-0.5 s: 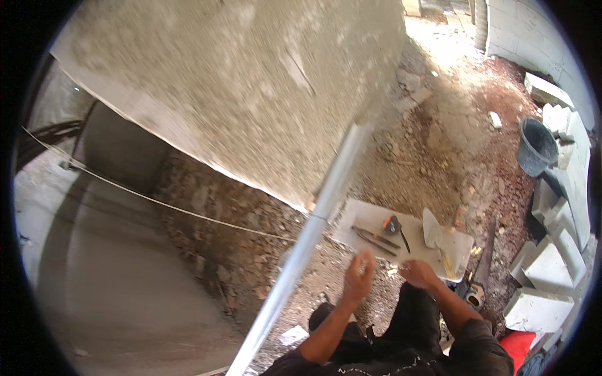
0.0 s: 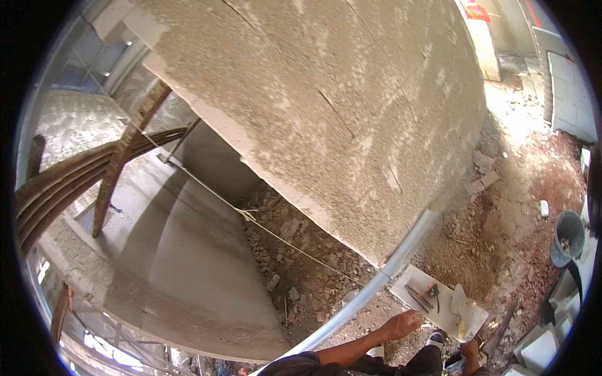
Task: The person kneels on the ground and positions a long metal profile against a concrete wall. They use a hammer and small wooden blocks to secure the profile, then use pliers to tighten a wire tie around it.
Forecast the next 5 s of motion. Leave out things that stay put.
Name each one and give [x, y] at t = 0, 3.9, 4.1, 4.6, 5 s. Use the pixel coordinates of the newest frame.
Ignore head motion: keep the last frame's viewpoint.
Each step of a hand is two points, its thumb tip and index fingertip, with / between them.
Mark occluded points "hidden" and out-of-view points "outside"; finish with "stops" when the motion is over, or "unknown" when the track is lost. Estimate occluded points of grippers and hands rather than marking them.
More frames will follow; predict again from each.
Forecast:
left hand: [421, 324]/[420, 315] [148, 343]/[144, 328] [202, 328]/[206, 322] [307, 372]/[309, 373] outside
right hand: [462, 345]/[463, 348] [122, 299]/[116, 255] [282, 259]/[291, 236] [403, 342]/[408, 338] [398, 342]/[406, 342]

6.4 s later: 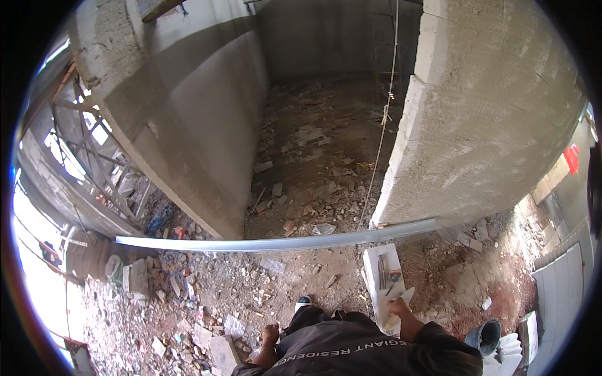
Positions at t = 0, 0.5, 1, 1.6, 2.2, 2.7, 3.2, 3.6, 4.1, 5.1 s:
left hand: [277, 324]/[275, 328] [276, 331]/[273, 334] [267, 332]/[269, 336] [247, 337]/[251, 340] [230, 334]/[231, 340] [230, 309]/[228, 307] [261, 330]/[256, 325] [276, 325]/[274, 333] [283, 266]/[281, 270] [280, 253]/[277, 254]
right hand: [386, 302]/[388, 305] [378, 299]/[381, 303] [361, 281]/[365, 285] [334, 282]/[339, 285] [316, 291]/[322, 292] [343, 319]/[347, 323] [375, 298]/[379, 300] [399, 302]/[401, 306] [387, 325]/[389, 320] [354, 303]/[356, 307]

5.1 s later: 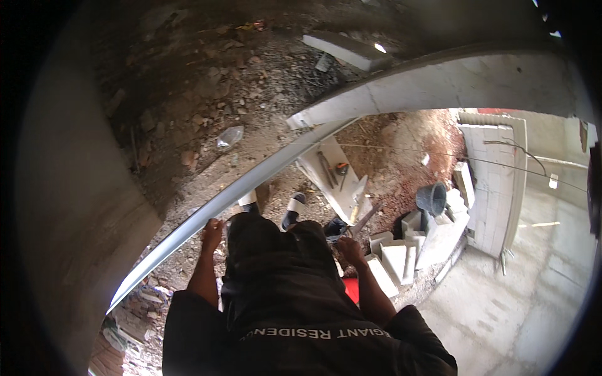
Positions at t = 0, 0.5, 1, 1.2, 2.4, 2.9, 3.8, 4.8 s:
knotted white string: [451, 157] [451, 157] [451, 157] [451, 157] [451, 157] [328, 12] [334, 33] [360, 3]
left hand: [222, 221]/[217, 222] [226, 217]/[222, 220] [226, 215]/[222, 216] [225, 214]/[220, 215] [285, 200]/[296, 170] [459, 121]/[404, 63] [412, 126]/[412, 107] [458, 173]/[458, 150]
right hand: [339, 242]/[340, 241] [342, 235]/[342, 239] [342, 231]/[342, 235] [342, 230]/[341, 233] [354, 186]/[354, 178] [547, 155]/[534, 121] unknown

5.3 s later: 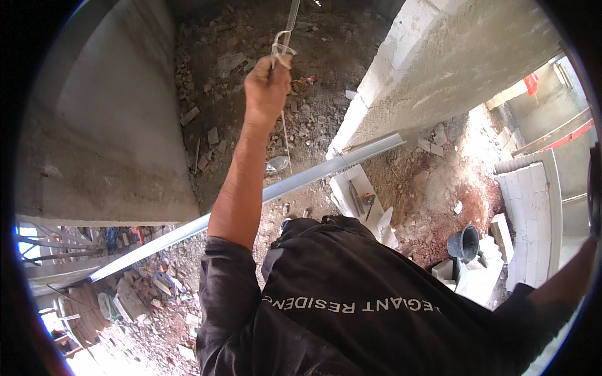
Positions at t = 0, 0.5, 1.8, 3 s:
knotted white string: [281, 51] [227, 84] [218, 125] [74, 261]
left hand: [286, 62]/[291, 62] [243, 78]/[248, 82] [219, 375]/[219, 369] [217, 366]/[217, 364]
right hand: [572, 188]/[570, 187] [377, 145]/[374, 135] [177, 50]/[178, 74] unknown

